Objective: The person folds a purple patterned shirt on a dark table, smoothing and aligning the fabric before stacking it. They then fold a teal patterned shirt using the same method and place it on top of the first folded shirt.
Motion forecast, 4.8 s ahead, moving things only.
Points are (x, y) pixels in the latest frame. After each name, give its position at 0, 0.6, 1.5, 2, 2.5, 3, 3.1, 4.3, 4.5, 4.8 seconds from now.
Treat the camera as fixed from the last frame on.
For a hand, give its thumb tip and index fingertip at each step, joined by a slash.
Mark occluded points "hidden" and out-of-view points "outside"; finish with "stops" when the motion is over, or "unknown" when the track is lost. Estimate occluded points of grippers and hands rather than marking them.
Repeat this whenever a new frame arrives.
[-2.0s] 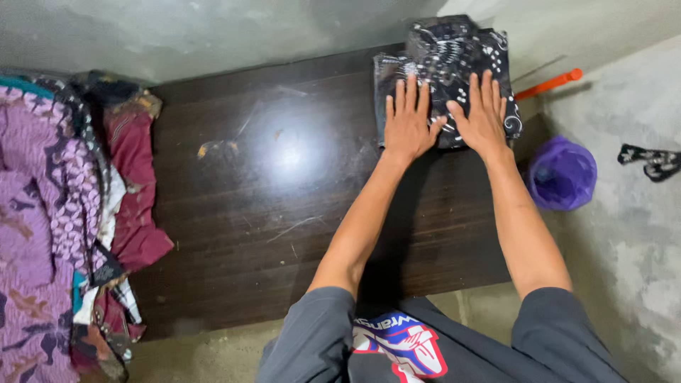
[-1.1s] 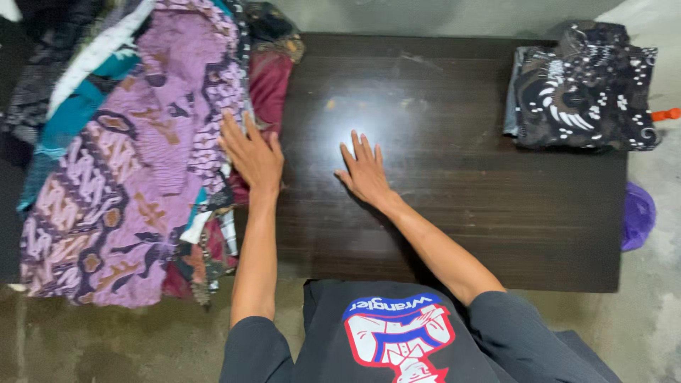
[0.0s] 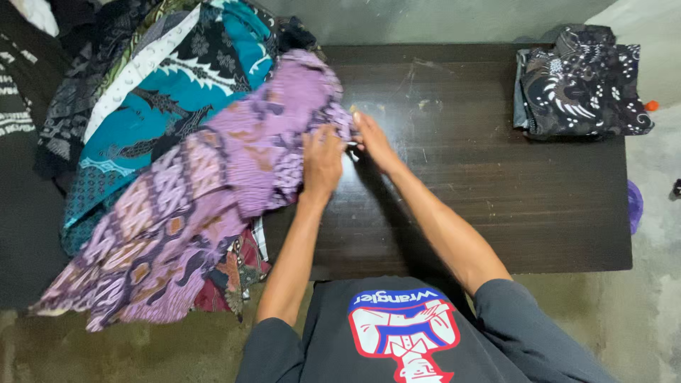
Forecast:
purple patterned batik shirt: (208, 191) (368, 180) (383, 148) (386, 177) (388, 164) (396, 136) (397, 136) (379, 161) stops
left hand: (342, 144)/(337, 133) (386, 196)/(381, 173) (389, 66)/(391, 52) (365, 163)/(354, 141) (361, 142)/(346, 115) (364, 110)/(352, 80) (365, 113)/(355, 84) (305, 244)/(305, 231) (287, 244)/(288, 234) (281, 243)/(283, 231)
right hand: (355, 121)/(351, 118) (487, 166)/(496, 154) (424, 225)/(425, 210) (434, 251)/(433, 240) (435, 153)/(453, 133) (443, 134)/(465, 116) (443, 135)/(465, 117) (455, 252)/(437, 232) (470, 259)/(454, 232) (491, 260)/(474, 240)

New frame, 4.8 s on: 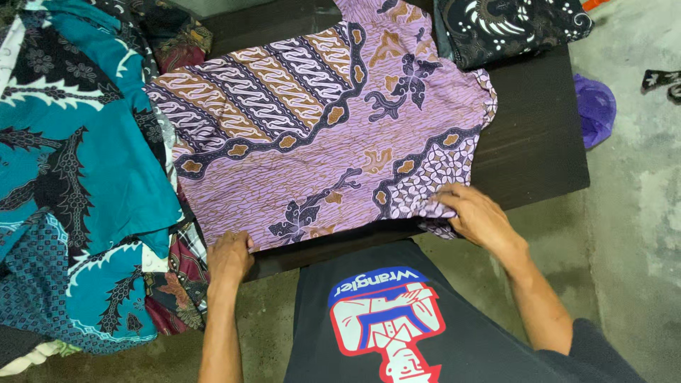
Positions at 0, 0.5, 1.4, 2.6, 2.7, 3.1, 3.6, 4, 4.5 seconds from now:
purple patterned batik shirt: (325, 138) (320, 152) (328, 143) (327, 143) (326, 145) (322, 141) (322, 128) stops
left hand: (248, 253)/(247, 240) (252, 222)/(239, 210) (260, 189)/(230, 171) (279, 260)/(260, 240) (275, 263)/(261, 247) (255, 238)/(248, 238) (219, 190)/(201, 181) (206, 203)/(194, 206) (236, 199)/(211, 186)
right hand: (456, 219)/(436, 202) (445, 155)/(451, 139) (466, 158)/(466, 157) (434, 235)/(435, 216) (436, 232)/(437, 219) (444, 180)/(446, 180) (450, 111)/(446, 101) (452, 116)/(458, 123) (442, 134)/(460, 121)

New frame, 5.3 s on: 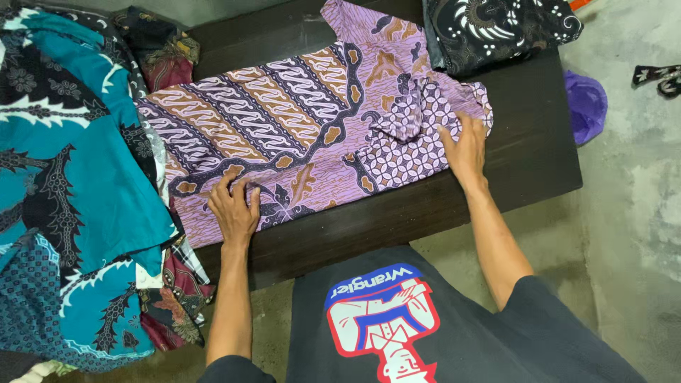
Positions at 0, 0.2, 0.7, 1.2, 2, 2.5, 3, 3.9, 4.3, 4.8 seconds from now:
purple patterned batik shirt: (314, 138) (313, 139) (315, 137) (316, 142) (315, 138) (322, 134) (334, 137) (336, 144) (334, 139) (334, 138)
left hand: (256, 190)/(245, 180) (252, 189)/(244, 183) (249, 187)/(240, 183) (246, 192)/(234, 179) (366, 197)/(357, 170) (276, 210)/(244, 183) (238, 222)/(200, 206) (270, 213)/(238, 194) (402, 153)/(406, 146) (413, 148)/(408, 153)
right hand: (442, 127)/(456, 114) (449, 129)/(461, 124) (441, 127)/(454, 117) (432, 137)/(453, 110) (368, 190)/(369, 162) (402, 181)/(412, 151) (434, 171)/(447, 144) (445, 154)/(466, 133) (463, 106)/(465, 99) (464, 157)/(462, 149)

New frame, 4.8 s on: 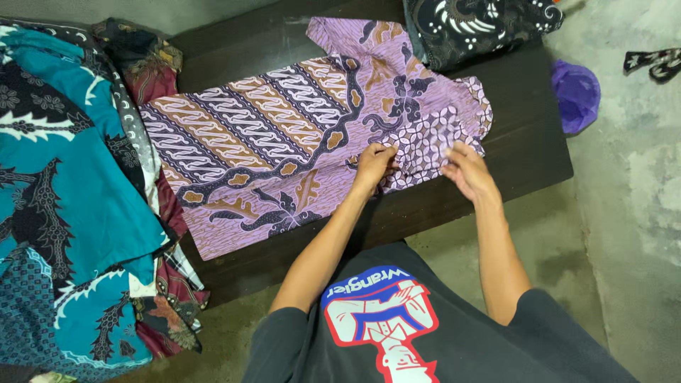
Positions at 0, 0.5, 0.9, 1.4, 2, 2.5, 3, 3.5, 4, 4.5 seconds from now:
purple patterned batik shirt: (317, 140) (314, 143) (316, 142) (316, 142) (316, 142) (317, 143) (319, 146) (327, 172) (330, 176) (321, 168)
left hand: (396, 146)/(392, 152) (391, 144)/(391, 157) (394, 161)/(389, 164) (385, 144)/(373, 145) (380, 147)/(373, 138) (410, 168)/(403, 137) (262, 205)/(230, 184) (268, 231)/(230, 212) (212, 154)/(196, 129) (208, 151)/(194, 131)
right hand: (448, 153)/(445, 145) (456, 131)/(455, 130) (446, 122)/(451, 116) (447, 121)/(453, 109) (441, 117)/(454, 101) (409, 141)/(418, 115) (402, 143)/(416, 115) (410, 172)/(424, 145) (375, 67)/(371, 53) (370, 105)/(373, 99)

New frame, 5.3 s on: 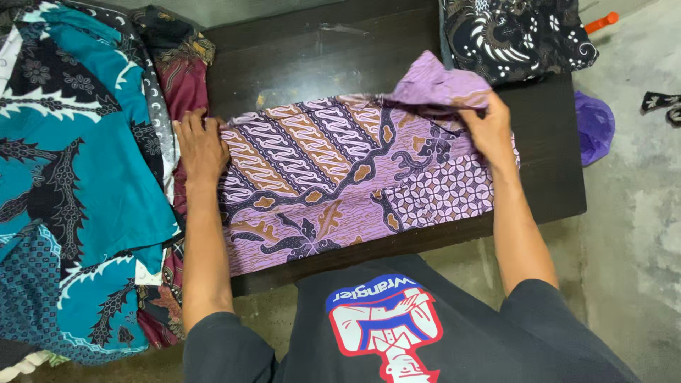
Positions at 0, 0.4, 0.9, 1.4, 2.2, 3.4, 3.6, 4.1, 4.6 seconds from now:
purple patterned batik shirt: (346, 176) (348, 179) (348, 175) (348, 173) (345, 172) (354, 193) stops
left hand: (219, 138)/(217, 122) (216, 141)/(210, 137) (199, 150)/(196, 143) (195, 145)/(190, 136) (196, 138)/(194, 134) (204, 177)/(182, 182) (209, 176)/(204, 188) (203, 189)/(196, 186) (209, 187)/(192, 185)
right hand: (461, 108)/(464, 91) (506, 68)/(510, 57) (469, 45)/(479, 27) (481, 97)/(488, 95) (455, 29)/(460, 7) (470, 122)/(485, 124) (470, 116)/(475, 123) (476, 120)/(477, 112) (476, 139)/(480, 130)

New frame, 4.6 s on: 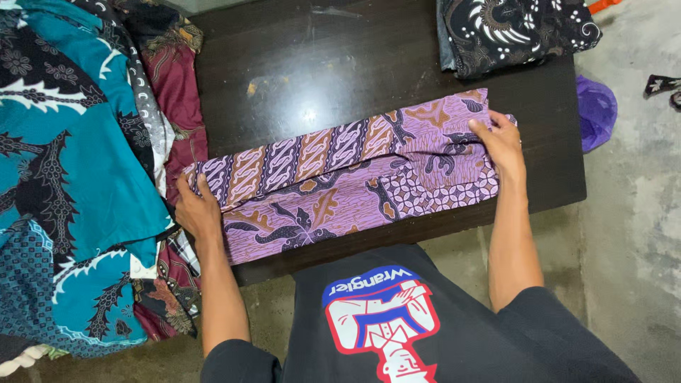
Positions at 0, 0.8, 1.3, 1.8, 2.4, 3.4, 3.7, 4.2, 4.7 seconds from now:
left hand: (202, 176)/(185, 173) (202, 173)/(186, 172) (200, 179)/(182, 177) (198, 181)/(171, 175) (305, 165)/(280, 142) (347, 158)/(322, 127) (287, 168)/(256, 141) (277, 166)/(257, 144) (423, 181)/(433, 174)
right hand: (474, 123)/(477, 115) (477, 149)/(478, 149) (478, 151)/(488, 155) (430, 128)/(445, 102) (429, 128)/(449, 101) (419, 126)/(437, 96) (419, 124)/(437, 95) (458, 130)/(476, 107) (480, 160)/(489, 144)

